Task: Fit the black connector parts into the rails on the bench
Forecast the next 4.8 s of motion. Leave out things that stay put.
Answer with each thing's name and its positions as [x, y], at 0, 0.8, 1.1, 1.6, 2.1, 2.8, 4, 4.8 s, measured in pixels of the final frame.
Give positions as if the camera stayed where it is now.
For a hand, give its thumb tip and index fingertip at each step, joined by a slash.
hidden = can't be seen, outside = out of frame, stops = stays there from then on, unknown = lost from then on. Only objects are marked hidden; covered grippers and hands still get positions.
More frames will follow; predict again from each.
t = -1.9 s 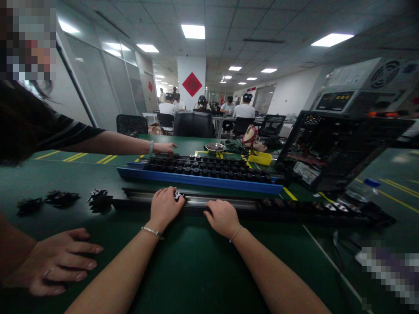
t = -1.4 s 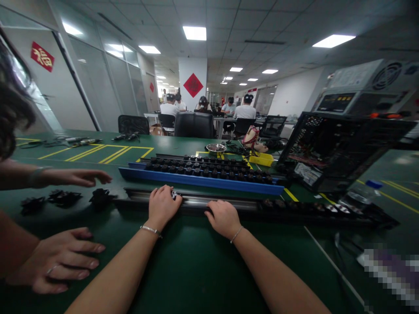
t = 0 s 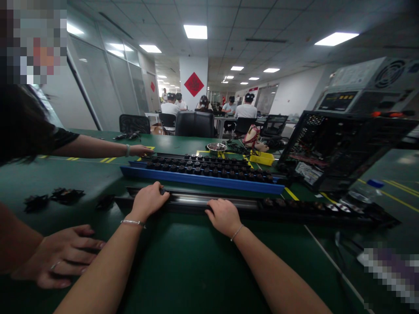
black connector part: [162, 192] [155, 190] [153, 190] hidden hidden hidden [125, 188] hidden
left hand: [166, 192]/[161, 190] [159, 192]/[154, 190] [156, 192]/[150, 192] [148, 191]/[142, 192] [141, 191]/[136, 192] [135, 189]/[131, 191] [126, 187]/[118, 190] [116, 188]/[106, 185]

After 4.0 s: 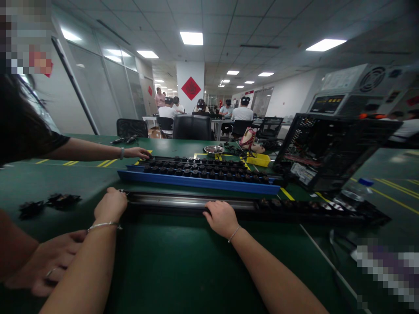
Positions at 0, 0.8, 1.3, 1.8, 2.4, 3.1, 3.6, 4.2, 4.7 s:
black connector part: [122, 193] hidden hidden [99, 201] stops
black connector part: [263, 205] [263, 205] [263, 205] [263, 205] hidden hidden [245, 200] [240, 199] [235, 200]
left hand: [123, 191]/[115, 195] [113, 193]/[103, 190] unknown
right hand: [205, 212]/[206, 210] [205, 213]/[206, 210] [206, 213]/[206, 210] [205, 210]/[207, 209] [256, 203]/[260, 199] [253, 203]/[255, 203] [242, 202]/[245, 200] [237, 201]/[240, 198] [231, 200]/[234, 196]

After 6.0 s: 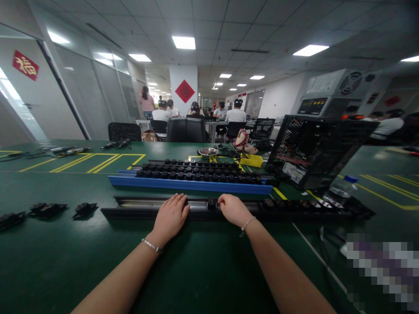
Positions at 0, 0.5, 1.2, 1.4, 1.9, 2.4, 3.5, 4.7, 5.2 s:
black connector part: [212, 203] [207, 204] [196, 203] [193, 202] [190, 202] [186, 202] [182, 203] [168, 201] [162, 201]
left hand: [189, 207]/[187, 197] [189, 207]/[185, 193] [201, 219]/[206, 203] [200, 218]/[204, 203] [195, 215]/[198, 204] [191, 210]/[191, 205] [180, 203]/[179, 194] [166, 201]/[167, 192] [166, 201]/[159, 193]
right hand: [223, 204]/[218, 205] [218, 207]/[211, 209] [208, 219]/[202, 208] [209, 220]/[201, 209] [212, 216]/[206, 207] [216, 212]/[214, 208] [218, 212]/[216, 214] stops

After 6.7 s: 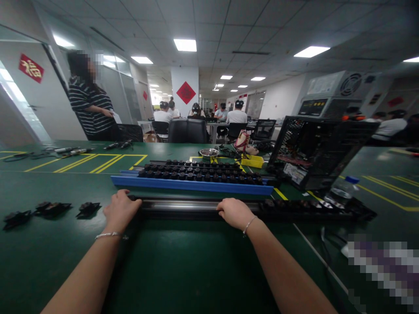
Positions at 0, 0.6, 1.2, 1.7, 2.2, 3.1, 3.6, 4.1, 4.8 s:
black connector part: [133, 199] [124, 199] [116, 200] [107, 201] [102, 202] [90, 213] [83, 220] stops
black connector part: [269, 205] [269, 205] [269, 205] [269, 205] [269, 205] [268, 205] [267, 204] [264, 205] [259, 204]
left hand: [139, 197]/[128, 192] [131, 197]/[120, 193] [123, 198]/[113, 194] [114, 199]/[103, 196] [110, 200]/[99, 198] [100, 209]/[84, 209] [158, 198]/[156, 188] [179, 206]/[179, 197] unknown
right hand: [221, 212]/[218, 213] [221, 213]/[218, 213] [221, 212]/[218, 214] [221, 213]/[218, 214] [221, 213]/[218, 214] [243, 199]/[241, 199] [269, 199]/[263, 195] [268, 200]/[260, 198] [260, 199]/[254, 199]

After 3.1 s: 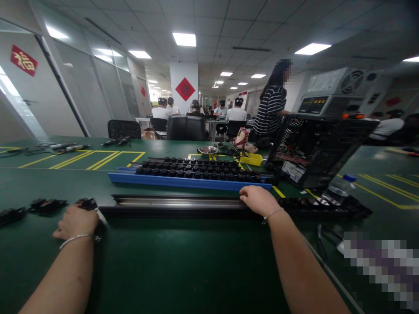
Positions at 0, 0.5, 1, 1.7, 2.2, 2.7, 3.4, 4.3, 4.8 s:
black connector part: [86, 210] [78, 217] stops
black connector part: [266, 202] [265, 202] [262, 202] [258, 202] [253, 202] [248, 202] [241, 202] [231, 202] [223, 201]
left hand: [97, 206]/[80, 205] [156, 195]/[154, 184] [177, 203]/[178, 195] unknown
right hand: [242, 197]/[240, 196] [268, 197]/[262, 193] [267, 198]/[259, 196] [258, 197]/[252, 197] [256, 200]/[253, 198] [250, 201]/[249, 201] [248, 204]/[245, 204] [241, 211]/[234, 204] [234, 213]/[226, 206]

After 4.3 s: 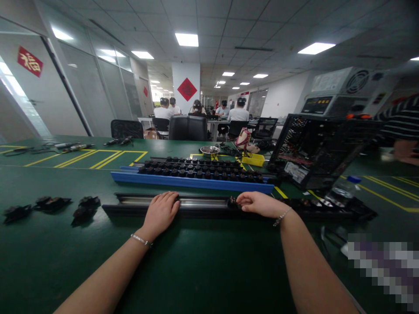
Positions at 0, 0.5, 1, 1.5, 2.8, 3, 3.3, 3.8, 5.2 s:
black connector part: [232, 202] [225, 202] [218, 201] [213, 201] [202, 202] [201, 202] [199, 202] [195, 202] [187, 200]
right hand: [243, 211]/[235, 204] [236, 214]/[228, 206] [227, 218]/[220, 210] [222, 220]/[214, 209] [213, 220]/[203, 208] [213, 220]/[202, 208] [211, 221]/[200, 208] [208, 223]/[197, 207] [198, 228]/[190, 207]

